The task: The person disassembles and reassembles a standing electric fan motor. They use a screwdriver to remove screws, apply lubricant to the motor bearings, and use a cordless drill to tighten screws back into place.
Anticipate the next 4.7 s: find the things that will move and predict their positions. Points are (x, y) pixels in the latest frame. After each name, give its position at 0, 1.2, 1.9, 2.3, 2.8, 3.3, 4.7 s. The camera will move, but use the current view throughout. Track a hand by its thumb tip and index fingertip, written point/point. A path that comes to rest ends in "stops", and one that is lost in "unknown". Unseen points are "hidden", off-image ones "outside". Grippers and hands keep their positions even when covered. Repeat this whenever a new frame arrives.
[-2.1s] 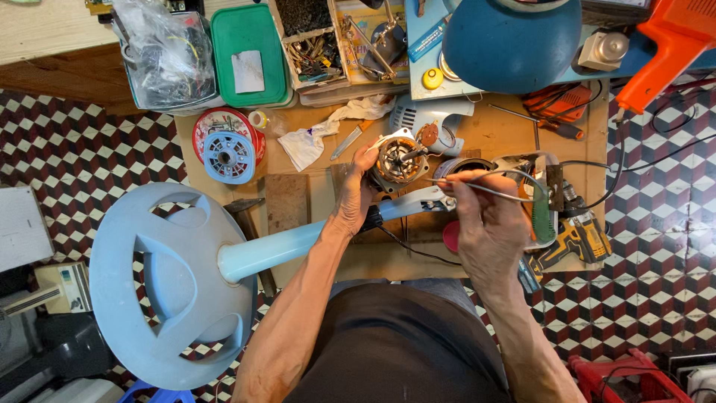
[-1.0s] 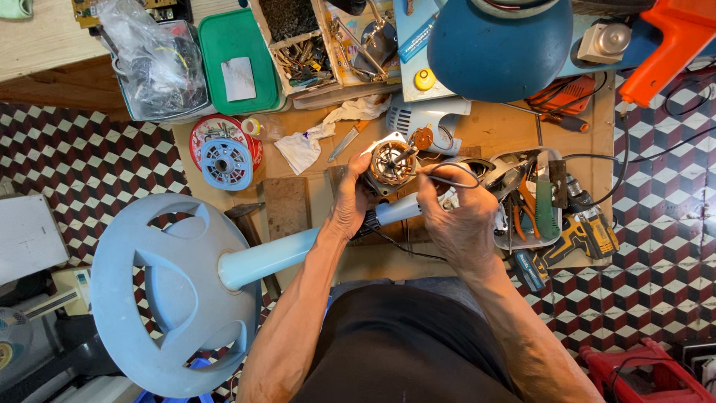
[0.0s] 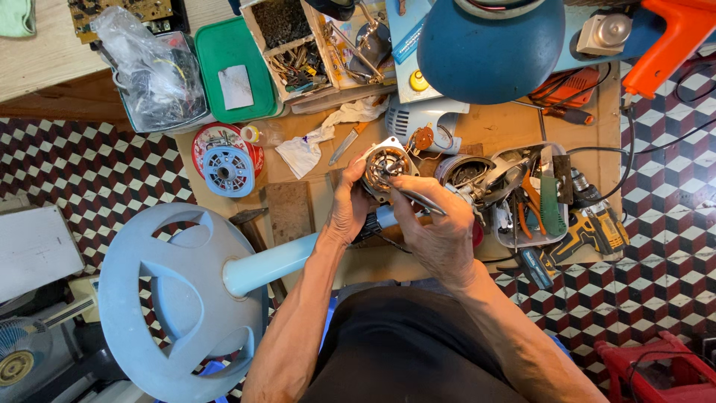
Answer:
fan motor with copper windings and shaft: (387, 168) (388, 169) (387, 168) (386, 168) (370, 161) (372, 180) (447, 217)
thin metal tool with looped handle: (417, 198) (411, 195) (413, 188) (417, 183) (486, 253) hidden hidden
left hand: (357, 161)/(379, 147) (359, 163)/(377, 148) (358, 162)/(382, 147) (357, 162)/(382, 149) (338, 159)/(358, 145) (336, 176)/(354, 152) (404, 205)/(459, 211)
right hand: (392, 196)/(397, 181) (389, 194)/(391, 176) (390, 189)/(393, 177) (391, 182)/(395, 172) (495, 285)/(495, 273) (433, 253)/(436, 237) (415, 260)/(484, 193)

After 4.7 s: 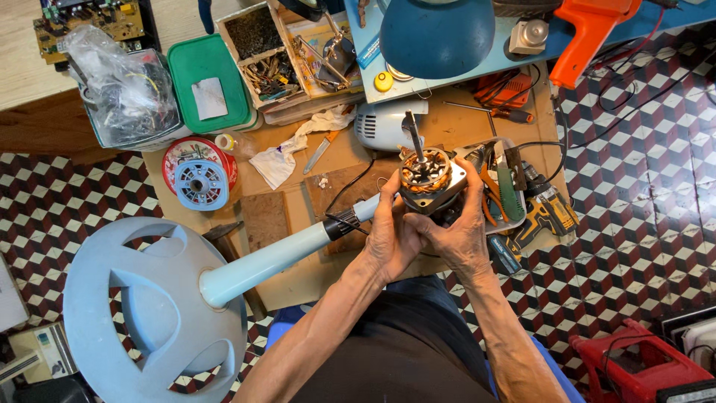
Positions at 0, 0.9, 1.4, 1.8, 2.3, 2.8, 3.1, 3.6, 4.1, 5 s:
fan motor with copper windings and shaft: (430, 182) (487, 179) (520, 152) (531, 127) (538, 124) (538, 131) (524, 151) (512, 165) (514, 172) (498, 178)
light blue fan stand with round base: (268, 260) (268, 260) (271, 259) (262, 266) (260, 267) (255, 274) (254, 277) (257, 278) (256, 281) (258, 275)
left hand: (390, 173)/(439, 180) (382, 187)/(381, 178) (416, 171)/(406, 171) (426, 205)/(405, 191) (426, 221)/(406, 202) (419, 230)/(404, 200) (419, 221)/(397, 199) (406, 195)/(380, 178) (404, 186)/(377, 169) (402, 182)/(376, 169)
right hand: (405, 222)/(458, 159) (496, 190)/(507, 162) (534, 163)/(527, 136) (551, 132)/(540, 116) (566, 124)/(539, 116) (564, 127)/(543, 123) (549, 145)/(529, 140) (542, 161)/(515, 156) (544, 164)/(509, 159) (517, 172)/(493, 166)

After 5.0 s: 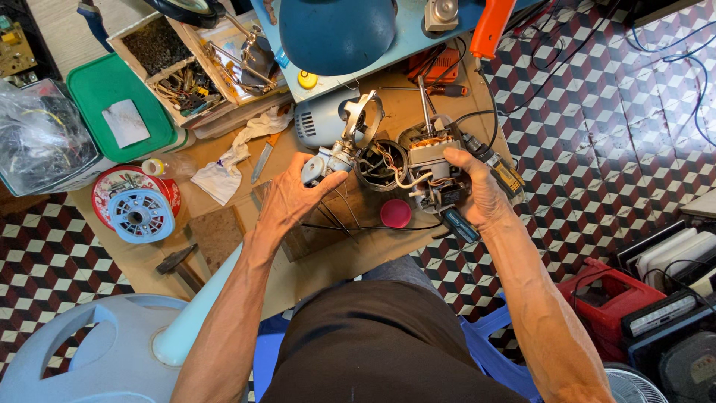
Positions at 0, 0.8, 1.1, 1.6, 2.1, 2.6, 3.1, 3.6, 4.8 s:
fan motor with copper windings and shaft: (435, 160) (432, 165) (427, 164) (428, 164) (427, 163) (421, 160) (421, 163) (419, 169) (425, 167)
light blue fan stand with round base: (207, 298) (208, 298) (207, 298) (206, 299) (208, 300) (217, 303) (220, 305) (219, 306) (228, 296)
left hand: (341, 178)/(316, 166) (341, 175)/(316, 164) (344, 174)/(318, 161) (344, 176)/(318, 165) (345, 175)/(318, 163) (349, 180)/(319, 165) (350, 185)/(318, 165) (346, 187)/(317, 162) (390, 170)/(388, 156)
right hand: (450, 152)/(430, 148) (413, 191)/(444, 140) (408, 191)/(439, 136) (409, 190)/(441, 136) (409, 187)/(441, 131) (406, 183)/(434, 126) (408, 190)/(433, 137) (404, 192)/(430, 141) (412, 189)/(435, 137)

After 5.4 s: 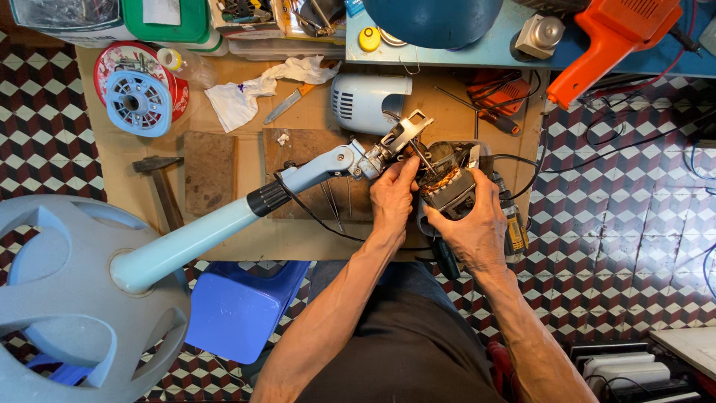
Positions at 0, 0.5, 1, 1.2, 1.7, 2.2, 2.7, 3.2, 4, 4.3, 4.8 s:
fan motor with copper windings and shaft: (450, 191) (452, 192) (454, 193) (454, 193) (454, 182) (466, 174) (473, 177) (464, 179) (454, 184) stops
clear oil bottle with green cap: hidden hidden hidden hidden hidden outside outside outside (396, 207) stops
left hand: (413, 162)/(416, 163) (425, 175)/(427, 169) (419, 177)/(425, 175) (430, 172)/(434, 174) (363, 133)/(377, 138) outside outside outside (396, 225)/(380, 186) stops
right hand: (428, 211)/(473, 169) (431, 213)/(472, 169) (431, 214)/(474, 167) (436, 216)/(478, 172) (434, 203)/(477, 158) (444, 195)/(490, 145) (453, 198)/(498, 149) (444, 201)/(485, 152) (433, 206)/(473, 161) stops

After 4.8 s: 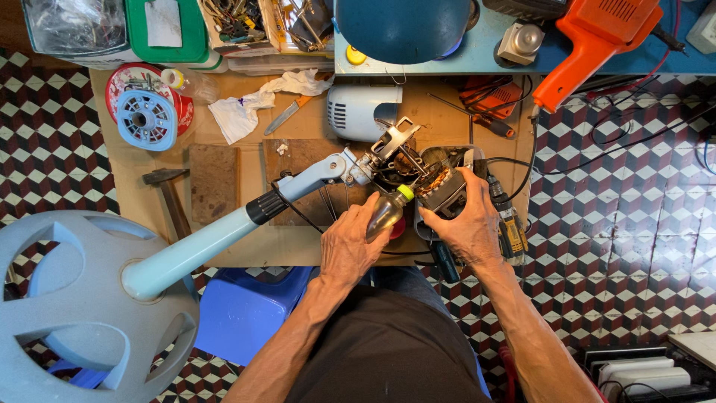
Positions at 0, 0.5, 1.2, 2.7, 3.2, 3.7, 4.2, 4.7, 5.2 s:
clear oil bottle with green cap: (386, 213) (384, 210) (383, 210) (388, 206) (385, 203) (389, 209) (385, 204) (392, 220) (197, 145)
left hand: (387, 229)/(375, 192) (388, 227)/(375, 190) (384, 227)/(371, 191) (402, 217)/(382, 199) (400, 215)/(376, 193) (402, 222)/(379, 198) (398, 218)/(378, 196) (403, 239)/(386, 210) (230, 146)/(191, 124)

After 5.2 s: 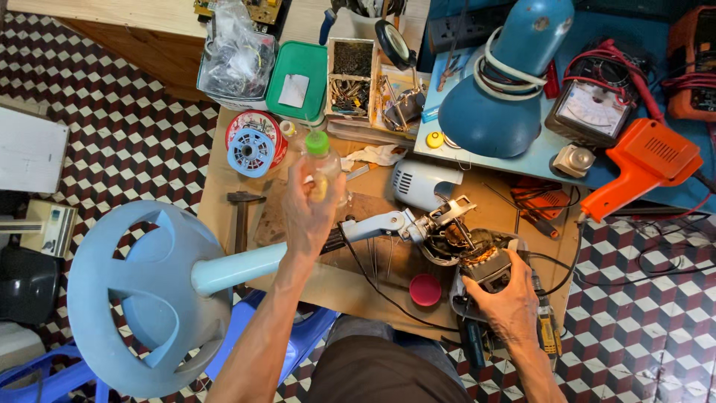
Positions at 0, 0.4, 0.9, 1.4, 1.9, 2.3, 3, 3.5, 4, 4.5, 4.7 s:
light blue fan stand with round base: (246, 265) (246, 265) (246, 265) (246, 265) (266, 249) (264, 250) (262, 254) stops
clear oil bottle with green cap: (321, 174) (306, 100) (297, 39) (317, 49) stops
left hand: (343, 180)/(319, 158) (330, 111)/(302, 94) (309, 45)/(287, 26) (316, 65)/(299, 53) (440, 230)/(443, 190) (439, 221)/(453, 190) (438, 221)/(442, 191) (436, 222)/(440, 198) stops

